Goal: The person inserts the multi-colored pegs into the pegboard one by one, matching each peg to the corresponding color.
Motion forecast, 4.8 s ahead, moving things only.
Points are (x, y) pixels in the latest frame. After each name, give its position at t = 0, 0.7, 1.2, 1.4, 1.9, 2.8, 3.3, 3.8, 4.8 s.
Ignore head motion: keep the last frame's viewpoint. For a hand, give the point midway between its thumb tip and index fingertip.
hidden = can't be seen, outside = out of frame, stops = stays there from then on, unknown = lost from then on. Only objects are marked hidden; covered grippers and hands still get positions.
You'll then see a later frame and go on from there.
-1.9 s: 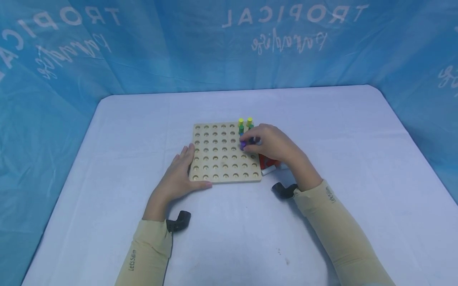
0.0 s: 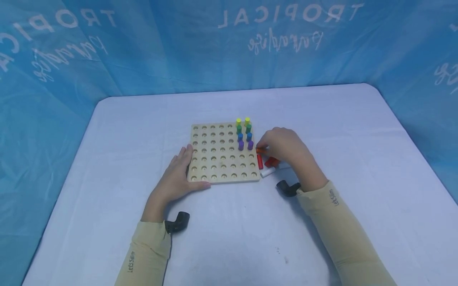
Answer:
orange peg: (261, 150) (260, 140) (252, 144) (245, 149) (243, 152) stops
orange peg: (277, 161) (277, 161) (277, 161) (277, 161) (277, 161) (277, 161) (277, 161) (277, 161) (279, 151)
right hand: (260, 155) (261, 143) (253, 147) (248, 151) (244, 156) (243, 158) (245, 151) (270, 149) (279, 154)

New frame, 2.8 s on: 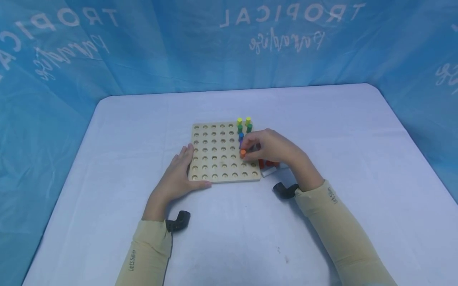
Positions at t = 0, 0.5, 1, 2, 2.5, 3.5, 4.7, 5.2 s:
orange peg: (278, 161) (278, 161) (278, 161) (280, 150) (279, 147) (266, 142) (254, 151) (254, 151)
right hand: (243, 157) (246, 151) (271, 149) (280, 154) (279, 150) (267, 143) (255, 152) (253, 155)

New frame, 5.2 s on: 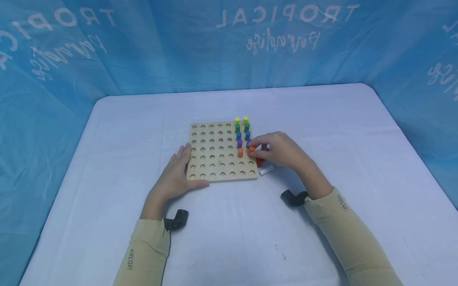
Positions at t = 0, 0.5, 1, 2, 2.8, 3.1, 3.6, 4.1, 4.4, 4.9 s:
red peg: (265, 155) (265, 155) (265, 155) (263, 150) (259, 148) (258, 149) (253, 157) stops
right hand: (250, 154) (249, 155) (265, 148) (262, 154) (260, 148) (259, 151) (253, 160) (251, 163) stops

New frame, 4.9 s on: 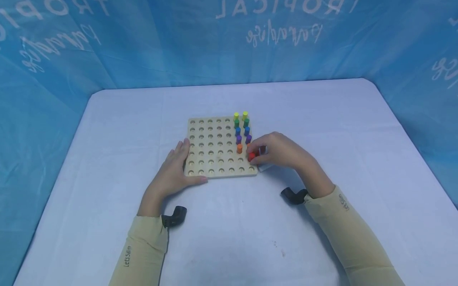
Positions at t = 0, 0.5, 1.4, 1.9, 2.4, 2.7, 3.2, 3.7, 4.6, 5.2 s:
red peg: (258, 158) (258, 158) (257, 153) (258, 147) (255, 140) (251, 142) (243, 153) (242, 156) stops
right hand: (250, 162) (256, 154) (257, 157) (258, 150) (255, 142) (250, 145) (243, 156) (242, 161) (241, 162) (249, 157)

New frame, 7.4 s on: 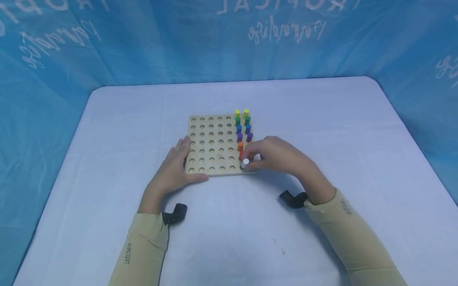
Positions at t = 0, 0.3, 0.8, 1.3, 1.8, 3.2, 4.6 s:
right hand: (246, 168) (244, 170) (244, 169) (243, 168) (271, 154) (267, 158) unknown

